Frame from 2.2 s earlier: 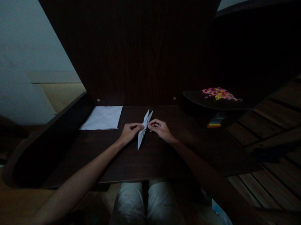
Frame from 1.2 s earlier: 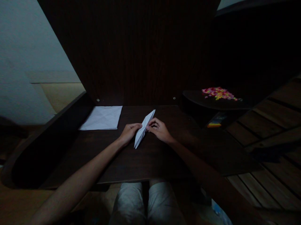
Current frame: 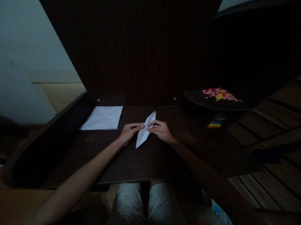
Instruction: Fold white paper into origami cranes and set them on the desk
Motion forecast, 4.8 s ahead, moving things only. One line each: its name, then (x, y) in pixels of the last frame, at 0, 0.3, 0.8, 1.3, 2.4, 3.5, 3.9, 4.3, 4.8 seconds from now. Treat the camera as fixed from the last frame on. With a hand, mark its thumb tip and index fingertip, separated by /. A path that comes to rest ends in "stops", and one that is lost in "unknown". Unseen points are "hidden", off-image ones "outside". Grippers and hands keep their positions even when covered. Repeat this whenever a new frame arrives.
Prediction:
folded white origami paper: (146, 129) (146, 129) (145, 129) (146, 129) (145, 130) (146, 129) (145, 130) (146, 132) (147, 137)
left hand: (145, 127)/(145, 124) (145, 128)/(145, 126) (145, 127)/(146, 127) (144, 127)/(145, 128) (143, 129)/(144, 127) (147, 133)/(142, 129) (147, 133)/(142, 131) (148, 134)/(146, 132) (149, 137)/(146, 127)
right hand: (147, 129)/(149, 126) (147, 129)/(150, 128) (147, 128)/(148, 129) (147, 129)/(151, 128) (147, 130)/(151, 127) (151, 126)/(156, 123) (149, 126)/(156, 120) (149, 125)/(151, 123) (150, 122)/(151, 128)

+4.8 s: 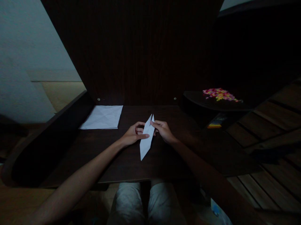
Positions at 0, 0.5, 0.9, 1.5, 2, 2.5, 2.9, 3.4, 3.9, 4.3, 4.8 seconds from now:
folded white origami paper: (147, 137) (146, 143) (145, 145) (144, 129) (140, 124) (136, 122) (145, 130) stops
left hand: (150, 137)/(146, 127) (150, 143)/(151, 138) (149, 145)/(150, 142) (145, 129)/(144, 126) (141, 122)/(138, 125) (137, 118)/(133, 122) (145, 127)/(144, 124) (143, 125)/(137, 121) (141, 128)/(142, 123) (142, 129)/(143, 122) (145, 128)/(143, 125)
right hand: (150, 122)/(151, 128) (149, 125)/(150, 127) (151, 122)/(153, 128) (145, 130)/(149, 134) (144, 135)/(147, 137) (144, 136)/(147, 134) (148, 126)/(150, 123) (149, 126)/(148, 125) (151, 127)/(149, 125) (151, 129)/(149, 125) (149, 127)/(150, 126)

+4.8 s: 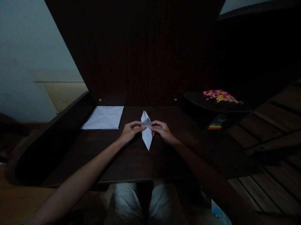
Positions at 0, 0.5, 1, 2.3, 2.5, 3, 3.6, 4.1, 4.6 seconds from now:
folded white origami paper: (147, 130) (147, 130) (147, 134) (146, 145) (146, 146) (145, 144) (145, 139) (145, 134) (146, 134)
left hand: (145, 128)/(144, 125) (146, 128)/(142, 123) (146, 130)/(143, 122) (150, 135)/(151, 126) (150, 135)/(152, 126) (149, 133)/(149, 124) (146, 128)/(145, 120) stops
right hand: (150, 128)/(150, 127) (150, 127)/(151, 120) (149, 126)/(149, 126) (150, 124)/(151, 130) (151, 123)/(151, 131) (149, 124)/(149, 134) stops

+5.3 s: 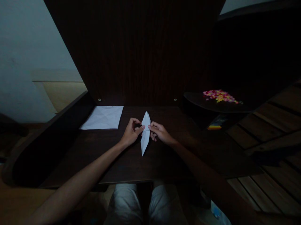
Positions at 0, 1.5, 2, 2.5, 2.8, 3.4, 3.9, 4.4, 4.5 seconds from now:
folded white origami paper: (145, 133) (144, 129) (144, 131) (145, 129) (145, 128) (145, 121) (147, 121) (148, 125) (148, 125)
left hand: (145, 127)/(139, 124) (144, 126)/(145, 124) (145, 126)/(144, 126) (145, 127)/(144, 125) (145, 128)/(144, 125) (142, 131)/(145, 126) (147, 131)/(145, 122) (147, 131)/(149, 128) (147, 131)/(149, 125)
right hand: (148, 127)/(150, 130) (148, 128)/(146, 123) (149, 130)/(147, 121) (149, 127)/(149, 125) (152, 130)/(149, 129) (148, 129)/(148, 129) (148, 130)/(152, 126) (150, 125)/(151, 120) (149, 126)/(150, 123)

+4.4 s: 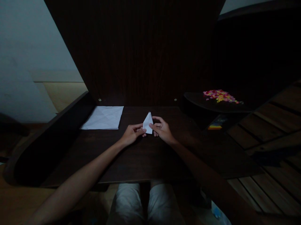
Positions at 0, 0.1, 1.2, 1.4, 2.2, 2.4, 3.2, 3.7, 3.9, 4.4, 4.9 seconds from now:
folded white origami paper: (148, 124) (148, 125) (149, 133) (148, 132) (145, 124) stops
left hand: (147, 131)/(149, 127) (147, 131)/(149, 125) (149, 132)/(151, 129) (149, 132)/(150, 130) (144, 126)/(143, 125) (145, 126)/(143, 125) (147, 132)/(147, 126) (147, 130)/(147, 127) (145, 126)/(145, 128) (146, 128)/(144, 124) (146, 127)/(145, 127)
right hand: (150, 125)/(151, 120) (149, 125)/(150, 123) (149, 124)/(150, 130) (149, 125)/(149, 131) (146, 132)/(150, 137) (147, 130)/(151, 136) (148, 129)/(150, 134) (149, 125)/(152, 130) (148, 127)/(151, 132) (149, 126)/(151, 130) (149, 127)/(149, 128)

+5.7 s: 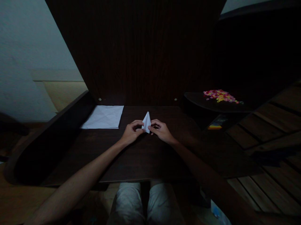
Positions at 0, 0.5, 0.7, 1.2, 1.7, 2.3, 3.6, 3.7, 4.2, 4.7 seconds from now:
folded white origami paper: (147, 123) (146, 123) (146, 123) (147, 123) (147, 123) (149, 129) (148, 135) (148, 135) (147, 133) (146, 125)
left hand: (145, 131)/(145, 127) (145, 127)/(144, 127) (145, 126)/(145, 127) (147, 129)/(145, 126) (146, 130)/(141, 124) (149, 135)/(145, 124) (150, 137)/(149, 135) (150, 138)/(149, 135) (150, 136)/(148, 133) (147, 128)/(146, 126)
right hand: (149, 128)/(149, 128) (149, 128)/(149, 128) (149, 127)/(149, 129) (150, 126)/(149, 125) (149, 128)/(154, 120) (147, 129)/(149, 127) (152, 123)/(152, 129) (152, 122)/(152, 128) (152, 122)/(150, 124) (148, 129)/(149, 129)

